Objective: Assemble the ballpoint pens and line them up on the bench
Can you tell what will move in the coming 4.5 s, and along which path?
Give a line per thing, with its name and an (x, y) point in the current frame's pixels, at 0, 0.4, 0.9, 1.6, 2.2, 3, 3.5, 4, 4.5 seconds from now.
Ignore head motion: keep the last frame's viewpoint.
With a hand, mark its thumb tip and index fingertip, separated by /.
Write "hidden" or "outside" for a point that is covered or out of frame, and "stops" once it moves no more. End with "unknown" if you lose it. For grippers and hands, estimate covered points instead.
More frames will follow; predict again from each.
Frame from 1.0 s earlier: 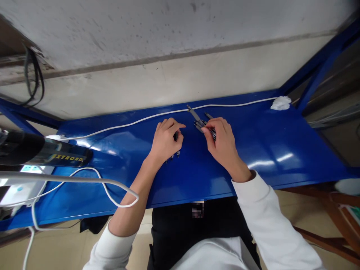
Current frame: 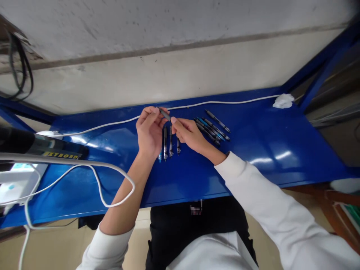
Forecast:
left hand: (160, 109)/(159, 116) (163, 107)/(168, 106) (164, 106)/(171, 109) (166, 107)/(171, 109) (165, 107)/(168, 109) (166, 108)/(169, 111) (168, 109)/(170, 114) (170, 109)/(171, 116) (170, 109)/(170, 117)
right hand: (172, 116)/(175, 133) (172, 117)/(174, 134) (175, 114)/(176, 133) (172, 120)/(177, 128) (175, 120)/(176, 127) (175, 120)/(175, 121) stops

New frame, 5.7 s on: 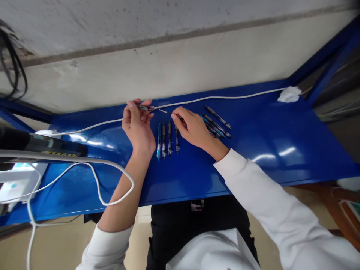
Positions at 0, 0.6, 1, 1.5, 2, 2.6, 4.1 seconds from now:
left hand: (130, 98)/(142, 103) (128, 101)/(141, 107) (140, 99)/(149, 105) (157, 103)/(152, 102) (146, 101)/(147, 103) (150, 100)/(149, 102) (156, 101)/(150, 103)

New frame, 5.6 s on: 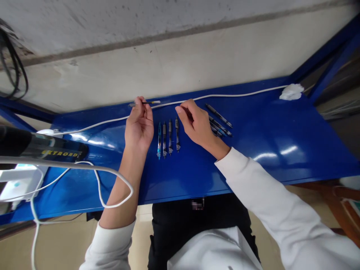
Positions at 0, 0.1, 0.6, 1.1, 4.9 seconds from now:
black ballpoint pen: (146, 103) (148, 104) (154, 106) (147, 104) (175, 102)
left hand: (137, 100)/(137, 101) (140, 101)/(140, 101) (148, 100)/(149, 103) (151, 100)/(150, 98) unknown
right hand: (177, 110)/(180, 116) (178, 110)/(180, 116) (172, 113)/(176, 119) (170, 115)/(176, 121) (176, 107)/(180, 114)

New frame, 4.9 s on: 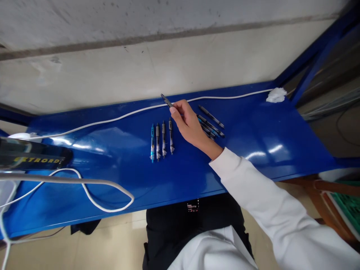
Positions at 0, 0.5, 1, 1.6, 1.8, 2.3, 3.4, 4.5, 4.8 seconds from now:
black ballpoint pen: (169, 103) (167, 109) (170, 109) (173, 105) (169, 109) (169, 111) (166, 110) (162, 110) (160, 110)
right hand: (170, 108)/(174, 115) (168, 111)/(165, 115) (168, 112)/(170, 114) (169, 111)/(177, 114) (165, 117)/(175, 116) (165, 116)/(172, 122) (165, 116)/(170, 114) (165, 116)/(170, 125) (163, 115)/(171, 118)

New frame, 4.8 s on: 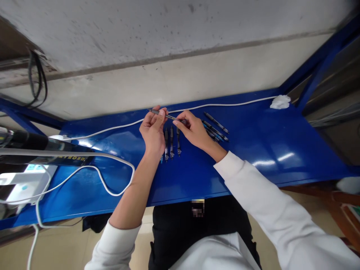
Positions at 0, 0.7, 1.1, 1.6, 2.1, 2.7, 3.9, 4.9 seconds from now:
black ballpoint pen: (169, 117) (169, 117) (170, 114) (170, 116) (172, 115) (171, 114) (200, 127) (182, 131)
left hand: (166, 111)/(162, 121) (166, 111)/(163, 111) (166, 110)/(168, 115) (165, 109)/(170, 113) (167, 110)/(172, 112) (164, 110)/(169, 117) (131, 105)/(154, 111) (133, 105)/(149, 112)
right hand: (172, 122)/(178, 123) (173, 118)/(179, 129) (175, 117)/(178, 121) (177, 112)/(176, 127) (178, 110)/(179, 123) (179, 112)/(184, 123) (217, 99)/(218, 115) (181, 147)/(180, 134)

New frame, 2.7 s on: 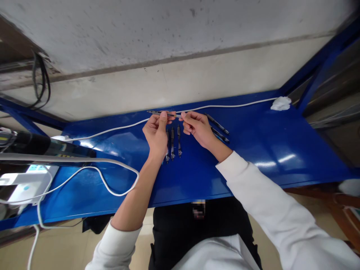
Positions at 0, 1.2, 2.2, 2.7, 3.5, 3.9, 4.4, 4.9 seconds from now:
black ballpoint pen: (172, 115) (201, 128) (183, 132) (184, 142) stops
black ballpoint pen: hidden hidden (196, 132) (207, 137) (207, 133) (199, 103) (184, 106) (179, 116)
left hand: (165, 111)/(170, 118) (133, 107)/(156, 113) (134, 106)/(150, 113) (180, 118)/(181, 123) (195, 131)/(193, 132) (196, 131)/(197, 132) (188, 127)/(187, 123) (175, 115)/(180, 109)
right hand: (181, 113)/(185, 124) (218, 101)/(219, 117) (182, 148)/(181, 135) (208, 138)/(210, 137) (209, 137)/(210, 133) (202, 111)/(199, 116) (188, 113)/(191, 121) (180, 119)/(177, 120)

